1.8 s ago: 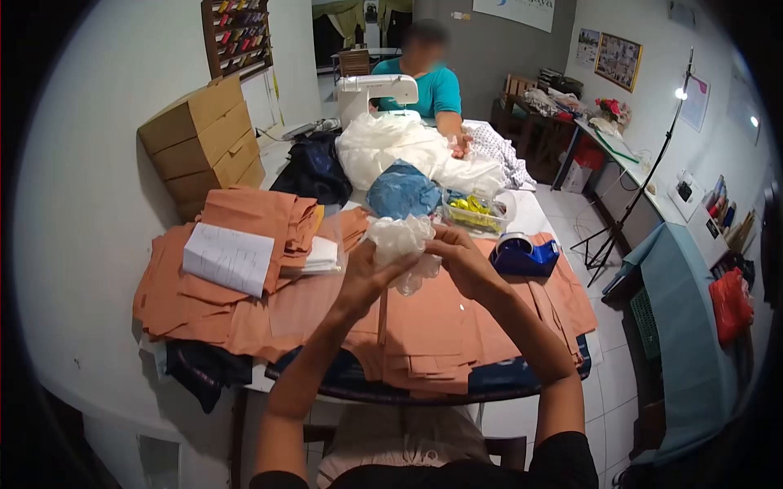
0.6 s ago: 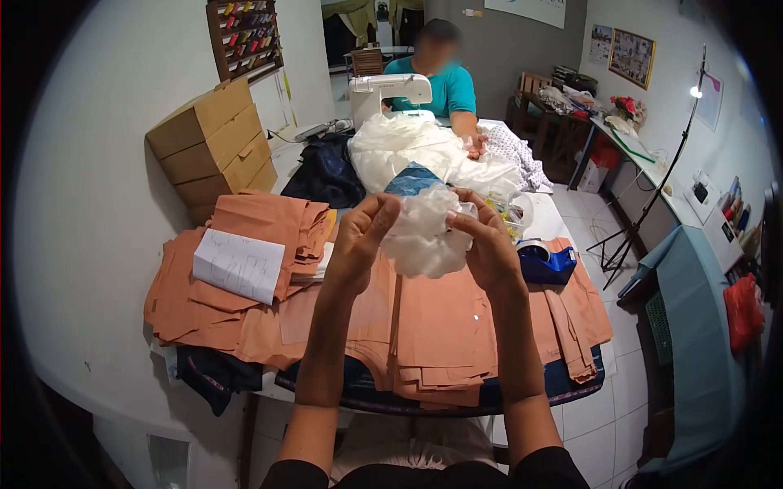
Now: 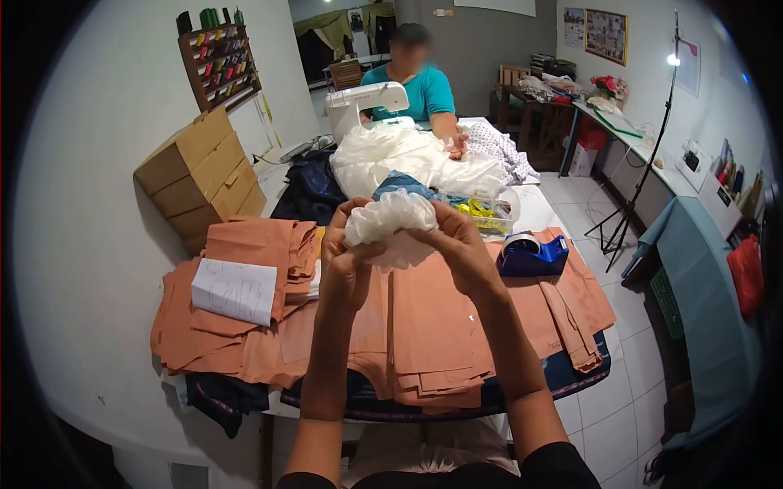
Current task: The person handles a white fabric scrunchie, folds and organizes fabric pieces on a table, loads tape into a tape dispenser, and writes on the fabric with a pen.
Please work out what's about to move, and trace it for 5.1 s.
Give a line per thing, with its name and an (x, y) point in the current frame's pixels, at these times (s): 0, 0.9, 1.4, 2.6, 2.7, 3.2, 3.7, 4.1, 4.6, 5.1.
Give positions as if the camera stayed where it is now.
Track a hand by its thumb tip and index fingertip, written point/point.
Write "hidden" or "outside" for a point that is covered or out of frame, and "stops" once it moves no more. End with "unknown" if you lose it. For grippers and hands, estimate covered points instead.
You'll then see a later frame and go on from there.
white fabric scrunchie: (391, 225) (396, 237) (422, 225) (410, 242) (404, 234) (406, 225) (402, 205) (406, 239) (401, 237) (408, 243)
left hand: (380, 233)/(372, 202) (389, 229)/(380, 216) (373, 221)/(373, 207) (409, 255)/(409, 225) (398, 247)/(395, 217) (376, 237)/(384, 210) (370, 223)/(372, 205) (405, 245)/(401, 216) (384, 234)/(389, 223) (370, 217)/(387, 200)
right hand: (409, 234)/(406, 210) (414, 216)/(416, 201) (435, 216)/(430, 198) (418, 219)/(407, 219) (433, 203)/(424, 195) (428, 209)/(418, 207) (424, 213)/(417, 195) (414, 235)/(420, 202) (439, 224)/(434, 201) (426, 222)/(428, 200)

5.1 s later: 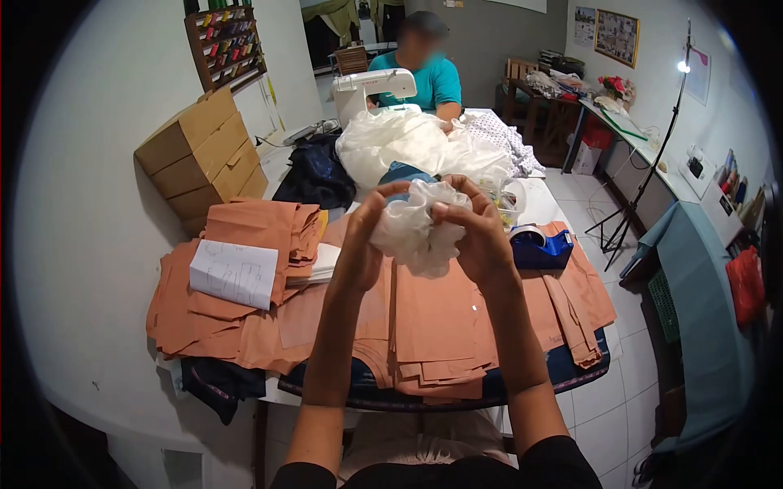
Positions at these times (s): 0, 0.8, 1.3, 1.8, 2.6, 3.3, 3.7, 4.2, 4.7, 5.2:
white fabric scrunchie: (420, 227) (418, 225) (419, 218) (424, 224) (415, 253) (414, 217) (406, 215) (419, 229) (401, 209) (405, 230)
left hand: (382, 198)/(399, 182) (402, 209)/(397, 196) (410, 210)/(405, 197) (417, 221)/(410, 208) (418, 226)/(415, 215) (356, 209)/(366, 193) (386, 202)/(397, 196) (360, 197)/(392, 201) (370, 196)/(380, 181) (371, 210)/(384, 193)
right hand: (440, 206)/(442, 184) (424, 217)/(430, 187) (424, 209)/(445, 181) (460, 189)/(451, 189) (476, 185)/(478, 177) (454, 200)/(444, 191) (441, 191)/(449, 175) (458, 184)/(443, 190) (413, 220)/(447, 176) (435, 203)/(422, 204)

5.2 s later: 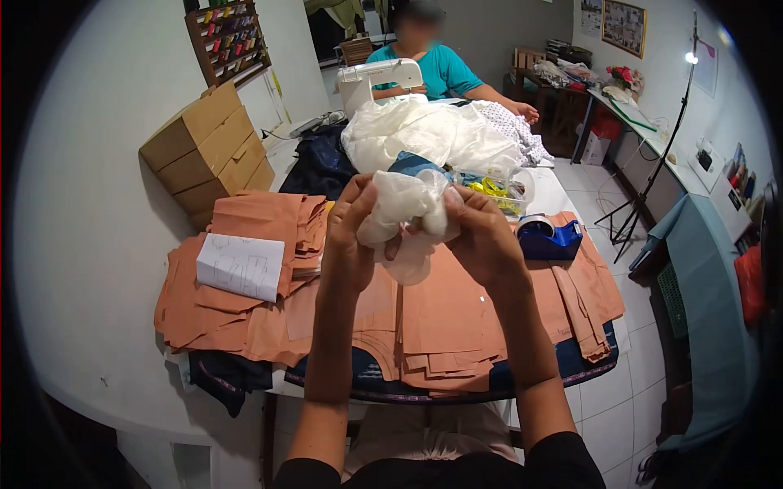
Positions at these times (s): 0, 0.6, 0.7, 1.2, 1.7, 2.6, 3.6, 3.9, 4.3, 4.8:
white fabric scrunchie: (409, 220) (407, 217) (406, 212) (406, 215) (416, 211) (426, 211) (416, 202) (421, 217) (412, 213) (437, 193)
left hand: (373, 199)/(387, 182) (364, 190)/(376, 186) (355, 187)/(365, 181) (402, 215)/(399, 176) (399, 218)/(391, 175) (383, 211)/(392, 179) (374, 191)/(372, 165) (408, 203)/(395, 169) (377, 194)/(379, 173) (423, 214)/(410, 177)
right hand: (440, 191)/(426, 193) (405, 227)/(429, 183) (407, 219)/(434, 181) (429, 204)/(417, 206) (442, 201)/(454, 191) (449, 189)/(448, 173) (451, 189)/(441, 174) (435, 200)/(431, 181) (457, 183)/(461, 159) (450, 188)/(440, 175)

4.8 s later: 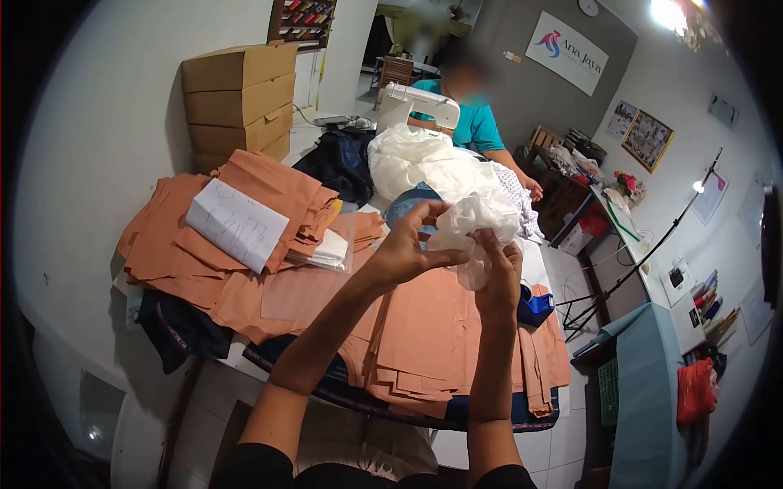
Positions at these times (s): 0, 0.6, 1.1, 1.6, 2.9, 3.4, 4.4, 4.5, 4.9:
white fabric scrunchie: (475, 232) (456, 250) (458, 243) (451, 228) (449, 239) (454, 250) (452, 247) (433, 250) (409, 316)
left hand: (462, 245)/(459, 211) (455, 232)/(458, 220) (458, 262)/(454, 235) (413, 207)/(442, 194) (453, 241)/(449, 218) (446, 230)/(454, 216) (439, 235)/(439, 220) (401, 228)/(407, 220) (401, 306)/(406, 299)
right hand: (485, 232)/(478, 218) (488, 237)/(490, 220) (471, 242)/(485, 235) (500, 228)/(500, 231) (476, 231)/(477, 219) (465, 243)/(465, 234) (464, 235)/(478, 220) (448, 249)/(456, 233) (415, 306)/(418, 295)

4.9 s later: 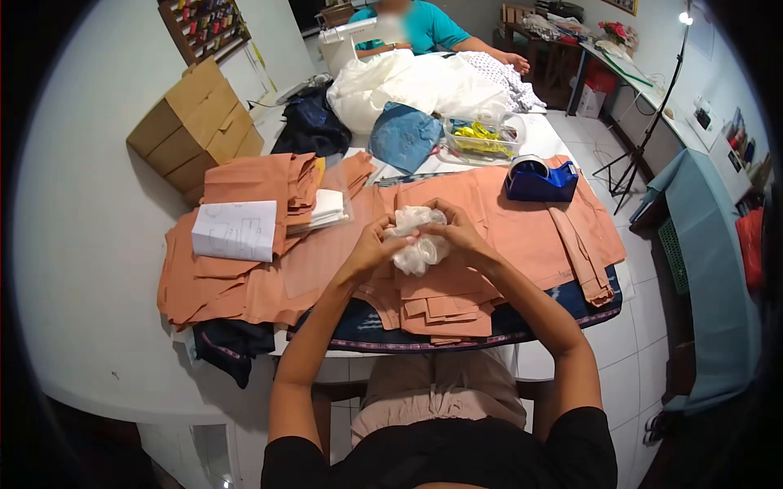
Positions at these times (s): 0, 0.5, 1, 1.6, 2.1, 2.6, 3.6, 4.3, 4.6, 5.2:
white fabric scrunchie: (417, 238) (413, 222) (402, 231) (401, 243) (417, 241) (414, 243) (415, 238) (381, 214) (414, 239) (424, 217)
left hand: (403, 233)/(407, 223) (397, 235)/(395, 214) (394, 225)/(391, 212) (381, 228)/(377, 216) (398, 237)/(397, 223) (405, 240)/(406, 227) (403, 245)/(406, 233) (369, 221)/(363, 199) (411, 239)/(412, 211) (401, 205)/(403, 196)
right hand: (419, 227)/(418, 214) (416, 234)/(412, 219) (420, 242)/(410, 230) (414, 239)/(407, 230) (425, 229)/(424, 221) (427, 220)/(421, 228) (441, 211)/(428, 222) (441, 210)/(431, 213) (426, 229)/(421, 217) (442, 213)/(438, 191)

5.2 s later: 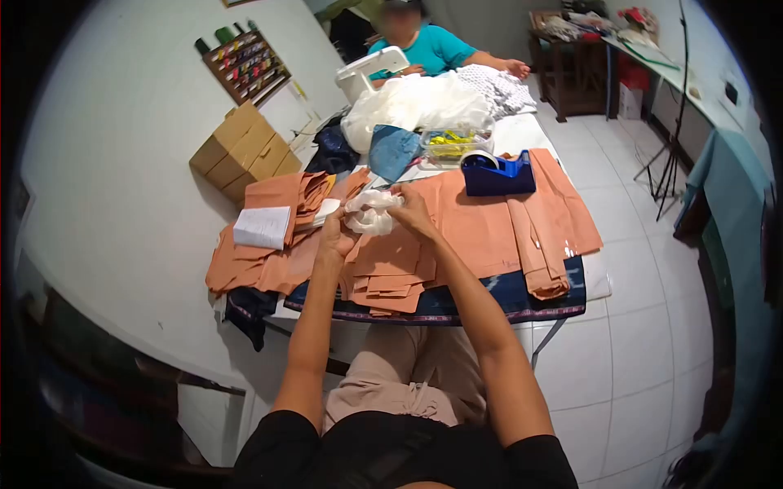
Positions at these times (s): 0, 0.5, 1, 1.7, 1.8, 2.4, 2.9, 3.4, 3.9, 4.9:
white fabric scrunchie: (372, 211) (385, 221) (388, 224) (354, 201) (359, 209) (355, 192) (354, 193) (347, 172) (346, 167) (381, 98)
left hand: (347, 202)/(356, 196) (370, 207)/(371, 197) (372, 217)/(379, 209) (325, 200)/(338, 188) (331, 194)/(344, 181) (344, 192)/(357, 187) (335, 174)/(341, 168) (311, 161)/(319, 157) (322, 161)/(327, 153) (388, 116)/(395, 115)
right hand: (387, 208)/(388, 191) (388, 214)/(387, 200) (397, 210)/(395, 200) (388, 191)/(389, 177) (377, 208)/(378, 193) (350, 174)/(352, 167) (336, 175)/(334, 144) (343, 155)/(347, 145) (345, 156)/(351, 143) (429, 255)/(430, 254)

